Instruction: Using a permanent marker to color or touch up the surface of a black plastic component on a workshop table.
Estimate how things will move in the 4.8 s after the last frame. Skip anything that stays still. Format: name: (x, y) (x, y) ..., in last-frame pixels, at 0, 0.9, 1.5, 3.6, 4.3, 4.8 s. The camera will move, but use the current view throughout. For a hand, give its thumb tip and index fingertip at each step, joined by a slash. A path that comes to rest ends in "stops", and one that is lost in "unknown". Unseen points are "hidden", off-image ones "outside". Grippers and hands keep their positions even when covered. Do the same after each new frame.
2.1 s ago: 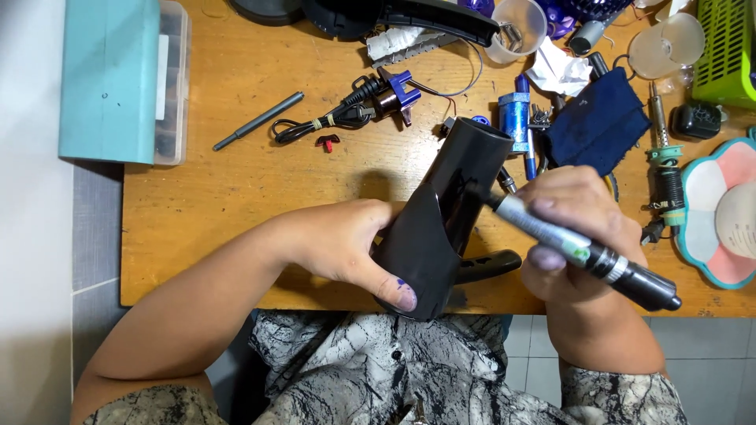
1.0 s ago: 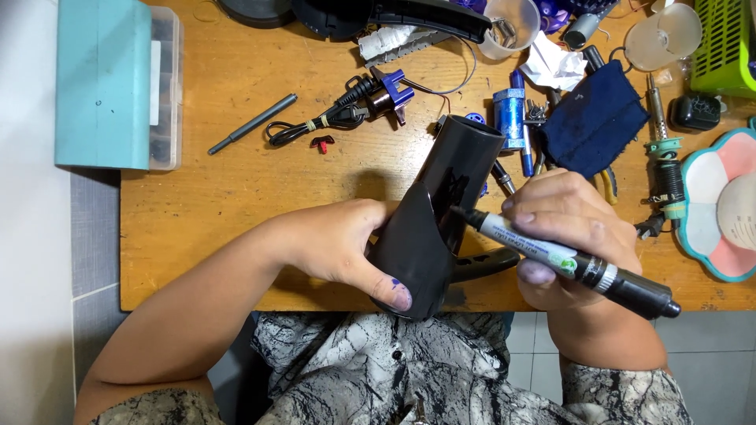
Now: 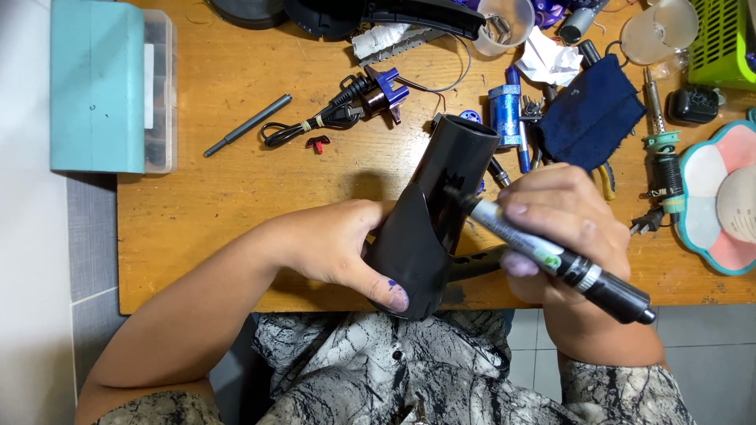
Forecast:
black plastic hair dryer housing: (426, 222) (426, 220) (425, 219) (428, 208) (430, 205) (434, 201)
black permanent marker with grey label: (552, 257) (550, 248) (555, 242) (562, 124) (565, 127) (569, 127)
left hand: (400, 307)/(410, 264) (398, 305)/(409, 257) (399, 305)/(411, 258) (63, 126)/(62, 92) unknown
right hand: (509, 260)/(513, 218) (506, 253)/(511, 206) (513, 249)/(514, 209) (528, 153)/(549, 95) (530, 155)/(554, 99) (531, 161)/(561, 101)

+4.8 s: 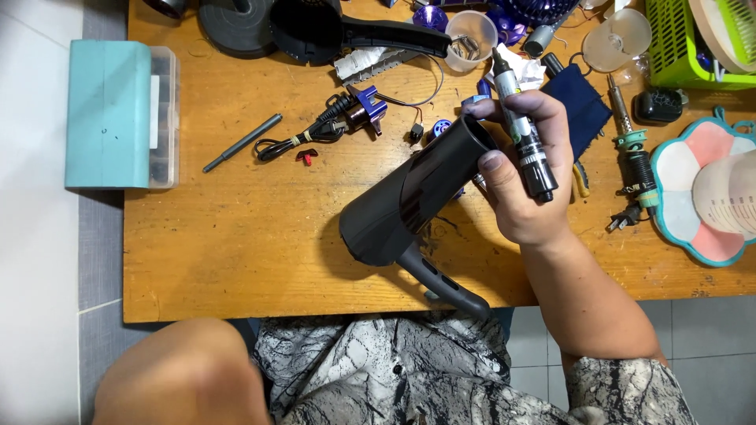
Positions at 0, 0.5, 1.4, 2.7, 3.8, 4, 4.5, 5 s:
black plastic hair dryer housing: (409, 198) (417, 202) (397, 186) stops
black permanent marker with grey label: (521, 125) (513, 133) (494, 196) (500, 202) (500, 207) stops
left hand: (259, 386)/(238, 341) (403, 247)/(405, 158) (396, 235)/(402, 185) (397, 238)/(400, 196) stops
right hand: (491, 156)/(514, 103) (486, 160)/(504, 114) (467, 202)/(464, 164) (465, 203)/(465, 173) (462, 216)/(462, 183) (457, 215)/(460, 181) (455, 214)/(461, 183) (459, 213)/(463, 186)

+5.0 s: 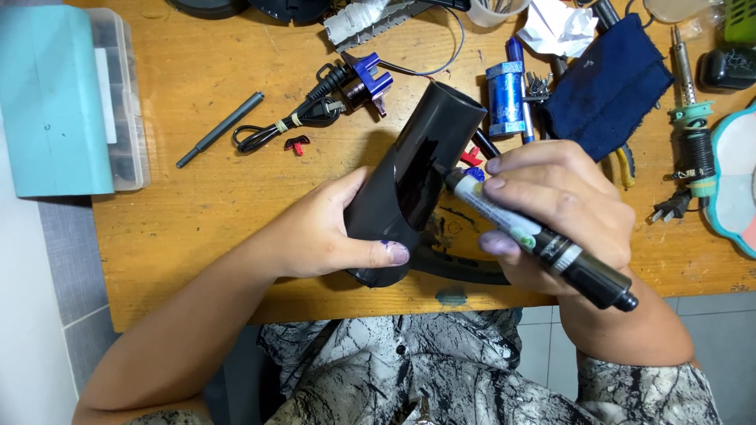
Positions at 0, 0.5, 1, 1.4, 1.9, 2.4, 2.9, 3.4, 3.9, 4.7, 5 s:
black permanent marker with grey label: (535, 237) (536, 239) (525, 242) (528, 248) (519, 239) (507, 257) (548, 253) (515, 257) (512, 250) (511, 260) (503, 264)
left hand: (403, 258)/(408, 197) (400, 256)/(406, 195) (395, 248)/(408, 186) (399, 259)/(394, 193) (396, 242)/(396, 193) (400, 255)/(397, 192) (400, 253)/(406, 172) (398, 258)/(406, 184) (398, 256)/(390, 180) stops
right hand: (481, 237)/(487, 202) (481, 240)/(492, 200) (477, 243)/(491, 202) (488, 251)/(497, 207) (474, 247)/(498, 203) (463, 251)/(477, 223) (489, 250)/(497, 220) (459, 252)/(471, 223) (461, 252)/(471, 216) (454, 244)/(470, 217) (456, 257)/(468, 222)

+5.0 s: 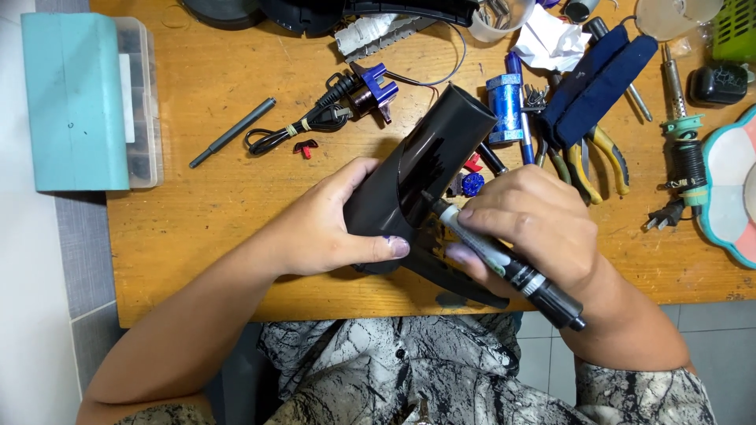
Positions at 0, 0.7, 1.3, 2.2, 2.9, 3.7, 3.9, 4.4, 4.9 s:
black permanent marker with grey label: (503, 261) (495, 259) (510, 244) (502, 264) (518, 247) (510, 259) (502, 267) (520, 251) (497, 272)
left hand: (402, 253)/(399, 180) (403, 254)/(397, 181) (402, 251)/(398, 185) (397, 246)/(409, 188) (398, 248)/(410, 188) (395, 243)/(398, 188) (395, 243)/(399, 188) (394, 237)/(405, 184) (392, 236)/(406, 185)

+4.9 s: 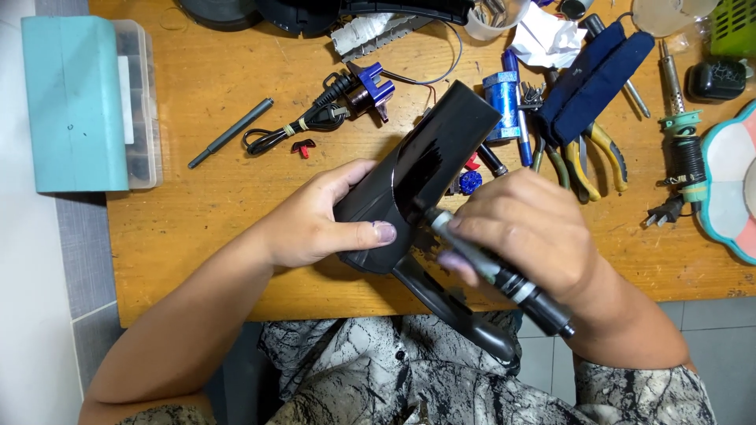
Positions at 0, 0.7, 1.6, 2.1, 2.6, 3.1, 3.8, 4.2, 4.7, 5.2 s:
black permanent marker with grey label: (494, 269) (501, 265) (494, 275) (517, 250) (494, 271) (515, 244) (488, 268) (496, 251) (500, 260) (509, 251)
left hand: (389, 234)/(403, 184) (384, 231)/(408, 189) (385, 234)/(407, 190) (381, 231)/(401, 172) (380, 237)/(391, 176) (380, 233)/(389, 176) (379, 235)/(390, 177) (379, 236)/(391, 178) (374, 218)/(397, 169) (367, 208)/(391, 155)
right hand: (448, 261)/(461, 232) (452, 258)/(467, 224) (446, 270)/(460, 231) (464, 245)/(480, 216) (446, 265)/(461, 228) (463, 242)/(479, 211) (438, 258)/(455, 225) (445, 250)/(465, 218) (455, 248)/(472, 218) (457, 242)/(476, 212)

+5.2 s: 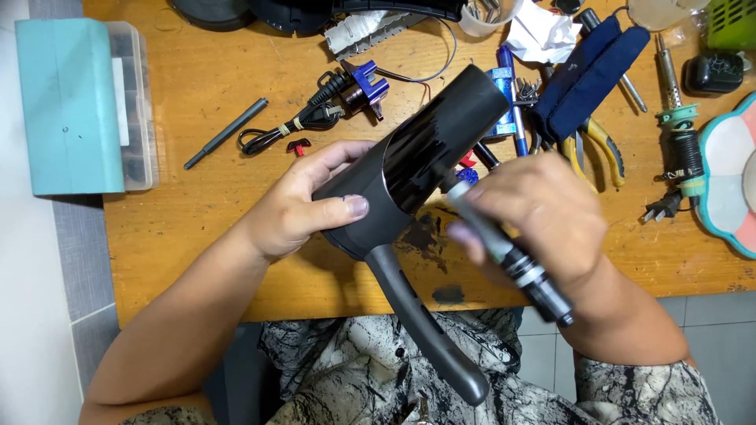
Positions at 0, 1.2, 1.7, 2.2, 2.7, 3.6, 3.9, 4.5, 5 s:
black permanent marker with grey label: (504, 248) (523, 242) (530, 230) (508, 251) (513, 255) (518, 252) (526, 242) (520, 247) (522, 235)
left hand: (362, 206)/(386, 153) (352, 208)/(382, 154) (347, 200)/(383, 153) (346, 200)/(381, 152) (345, 200)/(381, 152) (347, 203)/(384, 152) (350, 208)/(385, 153) (354, 214)/(385, 153) (357, 214)/(384, 151)
right hand: (452, 239)/(471, 209) (471, 228)/(487, 200) (477, 213)/(497, 188) (467, 243)/(482, 206) (461, 246)/(474, 217) (467, 241)/(480, 216) (476, 228)/(492, 201) (472, 229)/(488, 207) (471, 229)/(489, 201)

